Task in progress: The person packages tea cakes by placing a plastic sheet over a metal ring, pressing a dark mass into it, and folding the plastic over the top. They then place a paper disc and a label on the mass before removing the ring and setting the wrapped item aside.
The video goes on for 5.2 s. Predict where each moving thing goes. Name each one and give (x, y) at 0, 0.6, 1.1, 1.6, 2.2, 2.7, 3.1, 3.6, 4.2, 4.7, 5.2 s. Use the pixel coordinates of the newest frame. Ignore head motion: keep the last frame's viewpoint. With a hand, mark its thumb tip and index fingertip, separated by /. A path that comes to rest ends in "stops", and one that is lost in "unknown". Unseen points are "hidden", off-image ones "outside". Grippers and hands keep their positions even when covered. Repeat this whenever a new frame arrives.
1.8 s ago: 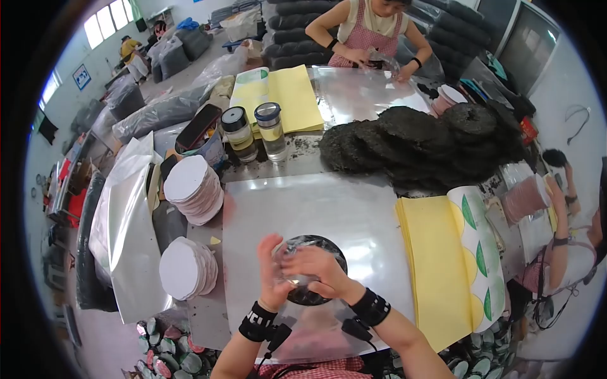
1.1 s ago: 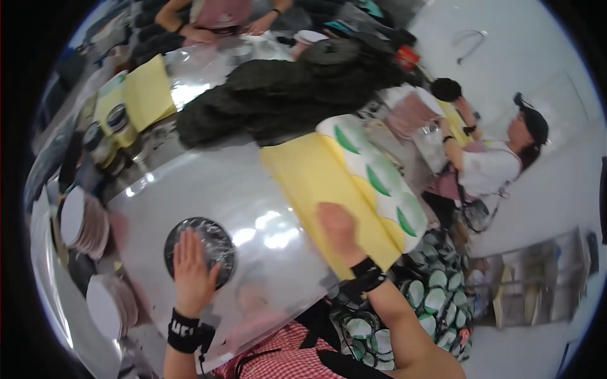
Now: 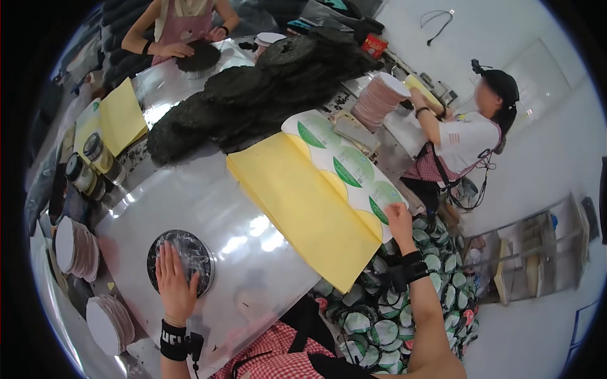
metal ring: (180, 265) (180, 265) (180, 265) (191, 269) (196, 286) (194, 331) (171, 259) stops
dark round cake: hidden hidden hidden hidden hidden hidden hidden (217, 82) (158, 257) (172, 252) (172, 252)
clear plastic sheet: hidden hidden hidden hidden (174, 273) (161, 268) (191, 259) stops
round green label: (386, 201) (345, 173) (144, 279) (161, 273) hidden hidden hidden hidden hidden hidden hidden
left hand: (194, 275)/(171, 247) (196, 275)/(176, 249) (197, 281)/(188, 259) (170, 292)/(155, 270) (187, 363)/(181, 361) (160, 356)/(155, 351) (129, 331)/(108, 321) (115, 330)/(105, 318) (185, 305)/(180, 294) (177, 268)/(152, 236) (191, 346)/(182, 342)
right hand: (383, 210)/(390, 208) (356, 209)/(367, 193) (166, 273)/(158, 239) (179, 296)/(157, 273) (222, 311)/(208, 287) (222, 338)/(211, 330) (245, 322)/(222, 310) (230, 104)/(227, 87) (201, 272)/(183, 265) (174, 247)/(167, 230) (191, 271)/(166, 228)

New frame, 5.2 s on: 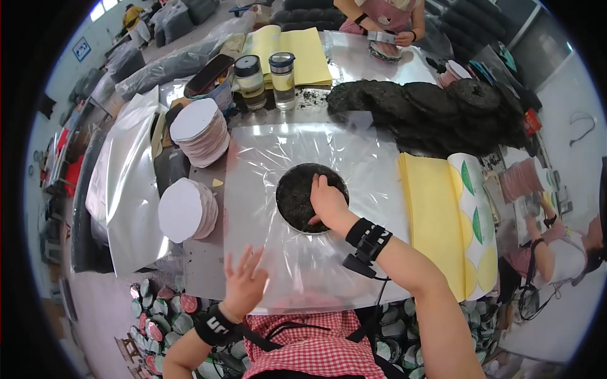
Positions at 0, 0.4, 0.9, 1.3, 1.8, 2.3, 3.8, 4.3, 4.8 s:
clear plastic sheet: (312, 213) (313, 216) (311, 204) (313, 195) (314, 186) (314, 196) (321, 208) stops
round green label: hidden hidden hidden hidden hidden hidden (480, 226) (481, 223) (507, 241)
left hand: (270, 283)/(265, 275) (259, 286)/(255, 281) (327, 253)/(314, 215) (308, 216)/(301, 195) (328, 211)/(320, 183) (315, 205)/(311, 193) (327, 228)/(321, 194) (329, 226)/(321, 193) (332, 225)/(320, 189)
right hand: (314, 223)/(319, 175) (315, 223)/(320, 175) (350, 210)/(361, 190) (353, 215)/(379, 182) (326, 200)/(329, 185) (321, 190)/(322, 192) (491, 230)/(497, 229) (517, 235)/(518, 239) (530, 256)/(528, 248)

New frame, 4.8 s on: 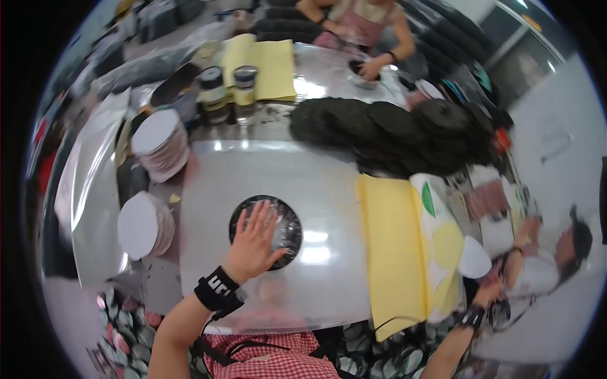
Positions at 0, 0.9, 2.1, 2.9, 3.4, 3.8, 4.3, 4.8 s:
metal ring: (266, 233) (266, 233) (289, 267) (227, 330) (266, 228) stops
dark round cake: hidden hidden hidden (392, 119) (392, 119) (391, 117) (264, 215) (265, 222)
clear plastic sheet: (274, 229) (274, 229) (260, 233) hidden hidden hidden hidden hidden
round green label: (472, 257) (466, 237) (263, 231) hidden hidden hidden hidden hidden
white paper disc: hidden hidden hidden (137, 228) (137, 219) (155, 217) hidden hidden
left hand: (285, 249)/(273, 212) (284, 248)/(272, 211) (268, 271)/(267, 241) (193, 283)/(192, 279) (153, 245)/(143, 226) (158, 244)/(156, 229) (246, 273)/(248, 264) (257, 240)/(256, 199)
right hand: (497, 271)/(494, 263) (437, 255)/(447, 245) (283, 213)/(292, 191) (264, 345)/(264, 329) (297, 338)/(289, 321) (391, 135)/(395, 115) (292, 254)/(284, 236) (275, 223)/(275, 200)

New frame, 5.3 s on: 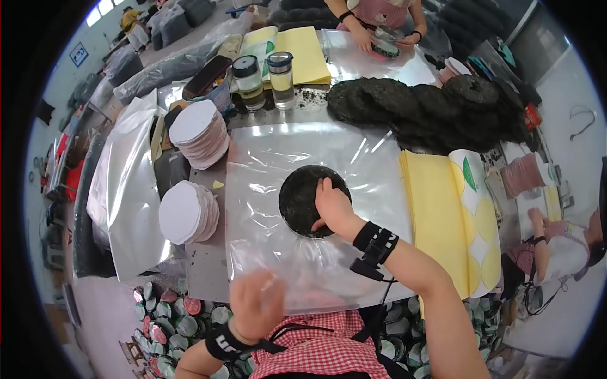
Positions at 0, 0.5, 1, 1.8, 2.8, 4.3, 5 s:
metal ring: (315, 203) (315, 203) (315, 203) (315, 203) (315, 203) (320, 260) (278, 307)
dark round cake: (314, 201) (324, 207) (324, 207) (324, 207) (324, 207) (247, 291) hidden
clear plastic sheet: (315, 216) (318, 198) (314, 182) (328, 211) (333, 214) (250, 289) hidden
round green label: (471, 172) (471, 172) (471, 172) (471, 172) (500, 155) (249, 288) hidden
yellow label backing sheet: (476, 220) (476, 220) (476, 220) (476, 220) (474, 190) hidden hidden
left hand: (289, 306)/(287, 289) (335, 254)/(316, 214) (313, 229)/(305, 207) (324, 223)/(323, 215) (342, 237)/(333, 201) (292, 272)/(286, 246) (244, 281)/(245, 278)
right hand: (318, 229)/(324, 185) (396, 216)/(403, 209) (308, 202)/(330, 169) (346, 199)/(346, 204) (504, 177)/(501, 169) (277, 257)/(274, 235) (316, 322)/(308, 303)

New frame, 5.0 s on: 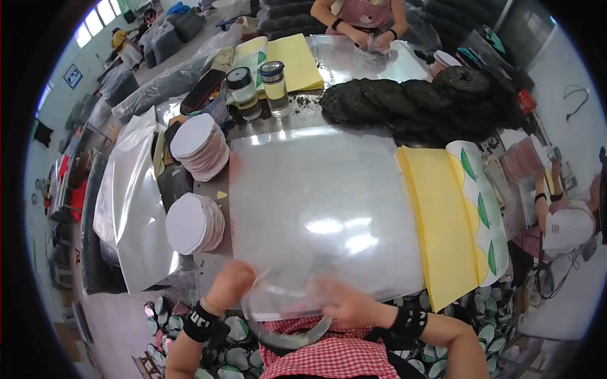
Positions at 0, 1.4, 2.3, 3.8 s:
metal ring: (287, 309) (314, 208) stops
dark round cake: (385, 98) (348, 119) (315, 206) (314, 209)
clear plastic sheet: (322, 223) (317, 216) (317, 216) (314, 205)
white paper disc: (187, 224) (314, 204) hidden hidden
left hand: (253, 287)/(254, 283) (310, 242)/(318, 230) (329, 277)/(335, 264) (307, 204)/(295, 184)
right hand: (326, 322)/(317, 303) (387, 162)/(374, 139) (322, 214)/(319, 182) (315, 221)/(305, 195)

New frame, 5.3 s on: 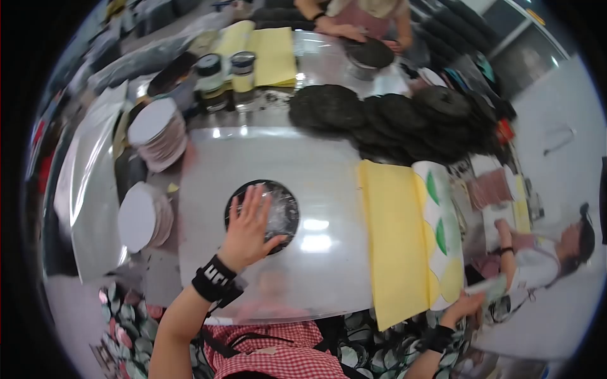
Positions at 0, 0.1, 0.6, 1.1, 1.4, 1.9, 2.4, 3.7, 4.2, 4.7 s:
metal ring: (262, 217) (262, 217) (262, 217) (270, 227) (294, 267) (254, 270) (237, 263) (266, 214) stops
dark round cake: hidden hidden hidden hidden hidden (331, 107) (331, 107) (292, 174) (272, 213) (270, 209)
clear plastic sheet: (271, 214) (271, 214) (271, 214) (264, 221) (258, 223) hidden hidden hidden hidden hidden
round green label: (487, 287) (421, 233) (247, 216) (260, 217) (246, 227) hidden hidden hidden hidden hidden
white paper disc: hidden hidden hidden hidden hidden hidden (133, 219) (258, 211) hidden hidden
left hand: (281, 236)/(265, 195) (279, 236)/(265, 198) (280, 240)/(281, 211) (235, 224)/(235, 201) (270, 273)/(270, 243) (191, 308)/(186, 302) (187, 300)/(187, 298) (258, 258)/(263, 250) (255, 218)/(254, 186) (262, 340)/(267, 335)
right hand: (473, 288)/(482, 289) (398, 246)/(419, 234) (243, 225)/(257, 186) (245, 246)/(238, 213) (261, 222)/(268, 191) (286, 292)/(285, 267) (262, 289)/(260, 270) (317, 217)/(305, 199) (277, 206)/(275, 183) (276, 239)/(274, 188)

